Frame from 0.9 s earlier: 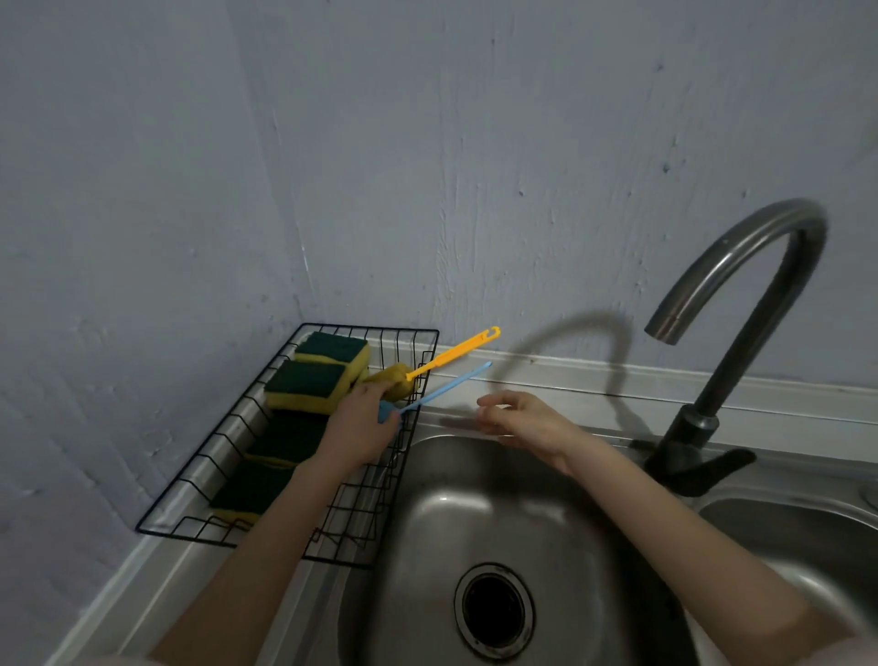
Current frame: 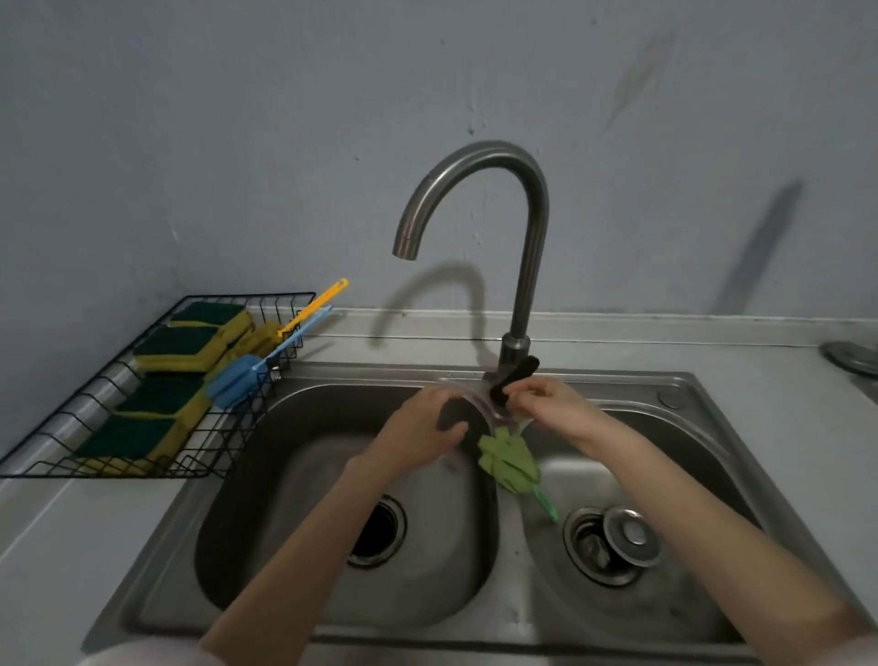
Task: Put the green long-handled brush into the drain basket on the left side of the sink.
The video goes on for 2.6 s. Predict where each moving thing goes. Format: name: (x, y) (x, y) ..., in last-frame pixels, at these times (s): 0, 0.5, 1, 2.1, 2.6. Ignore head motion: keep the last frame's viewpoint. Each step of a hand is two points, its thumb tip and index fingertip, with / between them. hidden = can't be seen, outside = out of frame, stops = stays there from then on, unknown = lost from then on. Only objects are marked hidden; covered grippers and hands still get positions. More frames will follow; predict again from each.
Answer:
green long-handled sponge brush: (521, 475) (531, 476) (517, 467) (219, 375) (214, 386)
left hand: (471, 427)/(465, 389) (520, 469)/(521, 424) (491, 466)/(487, 432) (188, 407)/(187, 366) (207, 408)/(211, 385)
right hand: (514, 398)/(501, 396) (548, 485)/(536, 495) (543, 468)/(538, 461) (302, 349)/(289, 354) (259, 366)/(251, 369)

